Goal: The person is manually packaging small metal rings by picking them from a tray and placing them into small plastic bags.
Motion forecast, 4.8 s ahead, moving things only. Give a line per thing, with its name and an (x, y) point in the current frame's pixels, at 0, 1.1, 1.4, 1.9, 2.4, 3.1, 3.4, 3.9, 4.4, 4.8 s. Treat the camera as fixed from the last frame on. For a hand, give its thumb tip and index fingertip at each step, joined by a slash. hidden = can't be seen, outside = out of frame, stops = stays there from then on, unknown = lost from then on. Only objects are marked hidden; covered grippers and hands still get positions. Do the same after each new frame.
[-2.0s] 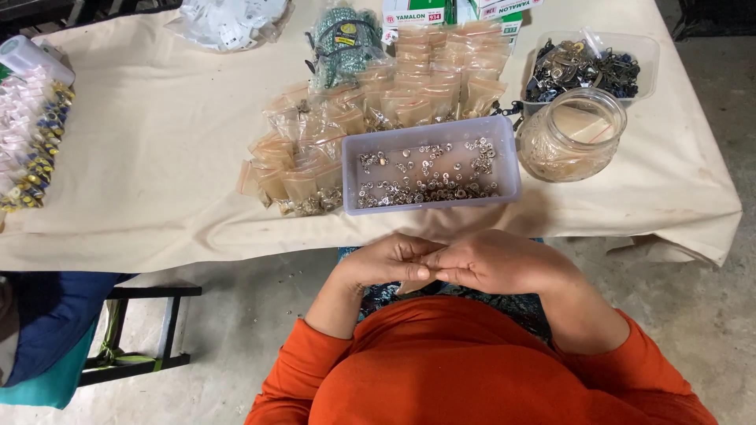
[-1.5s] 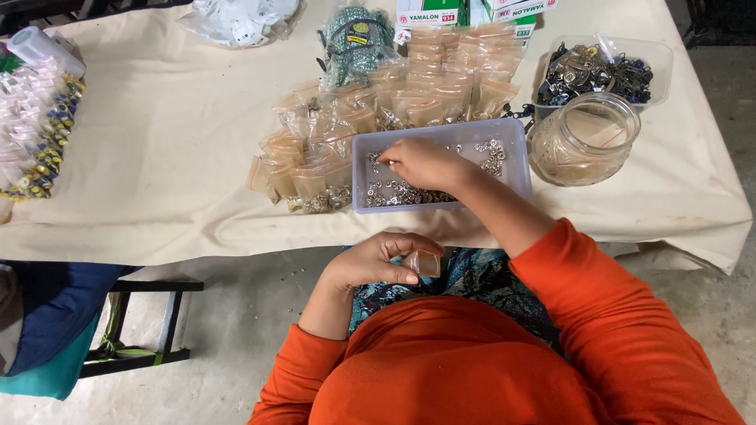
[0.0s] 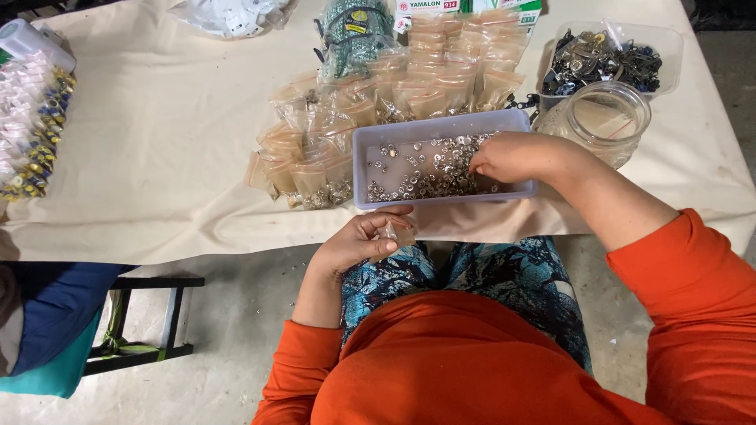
small clear plastic bag: (396, 235) (413, 159) stops
pinch of small metal rings: hidden (459, 141) (450, 131) (441, 128) (440, 125) hidden hidden hidden hidden hidden
left hand: (400, 251)/(410, 227) (426, 169)/(411, 137) (432, 166)/(421, 137) stops
right hand: (479, 171)/(480, 177) (459, 150)/(451, 143) (448, 140)/(438, 129) (442, 136)/(430, 126) (438, 135)/(426, 124) (440, 140)/(429, 140) (437, 135)/(426, 136) (435, 139)/(423, 139) (427, 145)/(420, 145) (453, 147)/(444, 141)

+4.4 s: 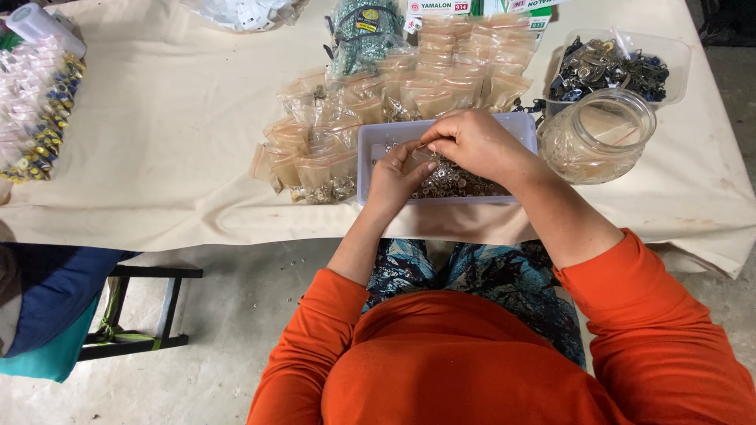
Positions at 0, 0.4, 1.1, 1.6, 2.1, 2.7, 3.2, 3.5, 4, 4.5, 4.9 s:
right hand: (434, 146)/(427, 145) (460, 148)/(451, 143) (462, 166)/(461, 168) (450, 129)/(445, 120) (441, 132)/(437, 119) (437, 133)/(432, 124) (440, 145)/(429, 137) (437, 144)/(426, 140) (435, 147)/(424, 146) (453, 194)/(438, 179) (467, 173)/(465, 174)

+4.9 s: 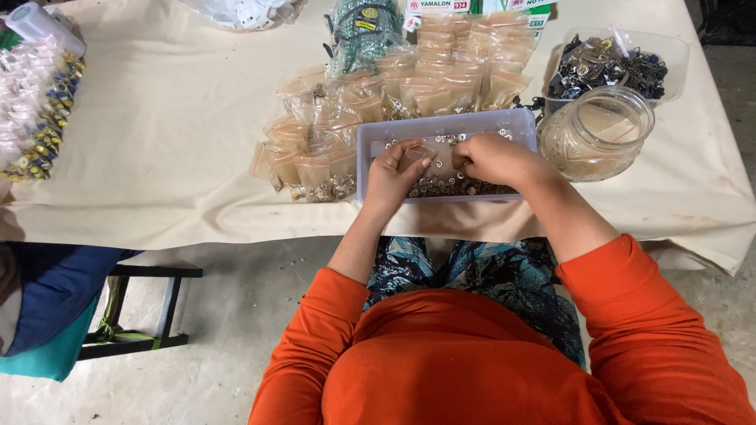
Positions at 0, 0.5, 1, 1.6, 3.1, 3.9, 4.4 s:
right hand: (467, 170)/(464, 171) (434, 146)/(427, 139) (432, 148)/(425, 142) (462, 192)/(480, 160) (431, 139)/(433, 133) (438, 146)/(425, 134) (441, 144)/(426, 136)

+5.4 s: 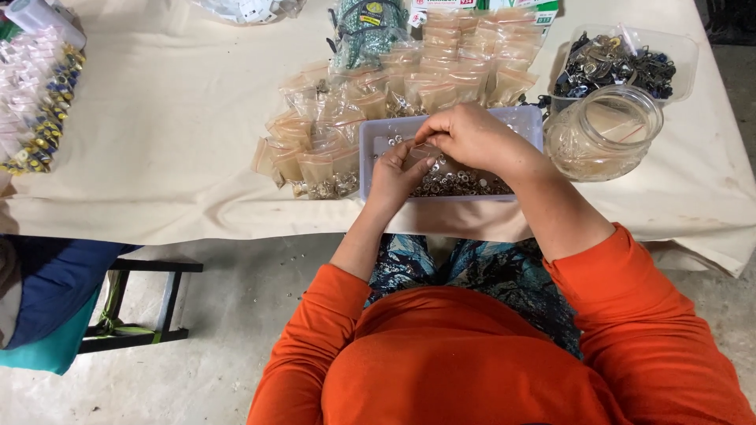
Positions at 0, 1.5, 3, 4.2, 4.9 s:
right hand: (435, 142)/(419, 146) (456, 134)/(446, 125) (435, 135)/(429, 124) (434, 136)/(423, 129) (426, 136)/(417, 130)

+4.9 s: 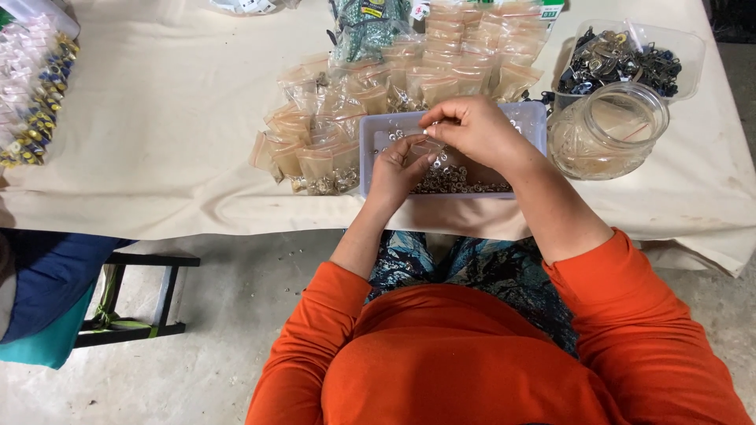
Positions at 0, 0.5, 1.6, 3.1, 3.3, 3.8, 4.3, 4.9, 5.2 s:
small clear plastic bag: (422, 151) (423, 152) (434, 148) (453, 197) (449, 204) (378, 59) (366, 78) stops
left hand: (436, 155)/(428, 134) (434, 158)/(428, 137) (447, 155)/(439, 129) (463, 215)/(472, 200) (460, 200)/(475, 189) (387, 62)/(398, 50) (391, 94)/(383, 57) (437, 216)/(454, 199) (435, 221)/(452, 203)
right hand: (429, 131)/(421, 126) (489, 146)/(487, 137) (459, 122)/(459, 107) (462, 196)/(469, 193) (468, 197)/(465, 188) (508, 206)/(501, 187) (645, 128)/(628, 117) (566, 132)/(574, 134) (617, 130)/(608, 147)

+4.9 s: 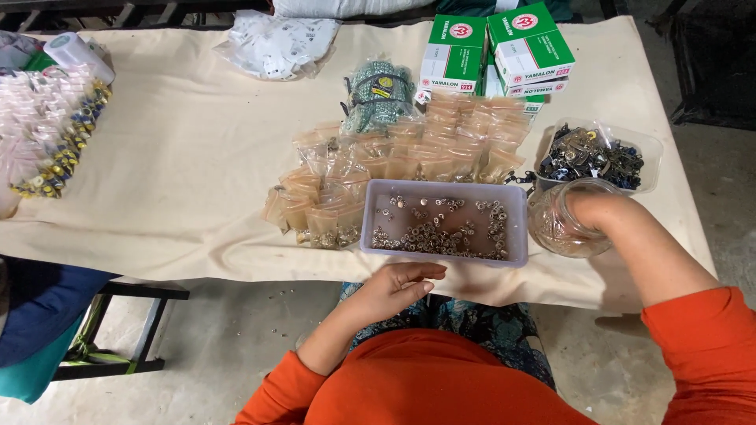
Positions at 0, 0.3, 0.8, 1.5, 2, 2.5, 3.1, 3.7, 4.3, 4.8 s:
small clear plastic bag: hidden hidden (513, 191) (467, 233) (447, 261) (433, 271) (428, 299) (421, 304) (426, 306) (400, 242)
left hand: (430, 285)/(445, 269) (428, 289)/(444, 273) (450, 271)/(455, 233) (434, 243)/(386, 191) (465, 294)/(455, 233) (448, 289)/(451, 244) (444, 321)/(453, 285) (440, 312)/(449, 282) (434, 322)/(447, 291) (412, 255)/(410, 217)
right hand: (544, 212)/(551, 212) (587, 215)/(580, 228) (536, 211)/(531, 216) (469, 243)/(467, 256) (455, 259)/(468, 281) (449, 278)/(441, 271) (437, 322)/(434, 311) (437, 304)/(431, 304) (426, 251)/(419, 233) (454, 251)/(459, 238)

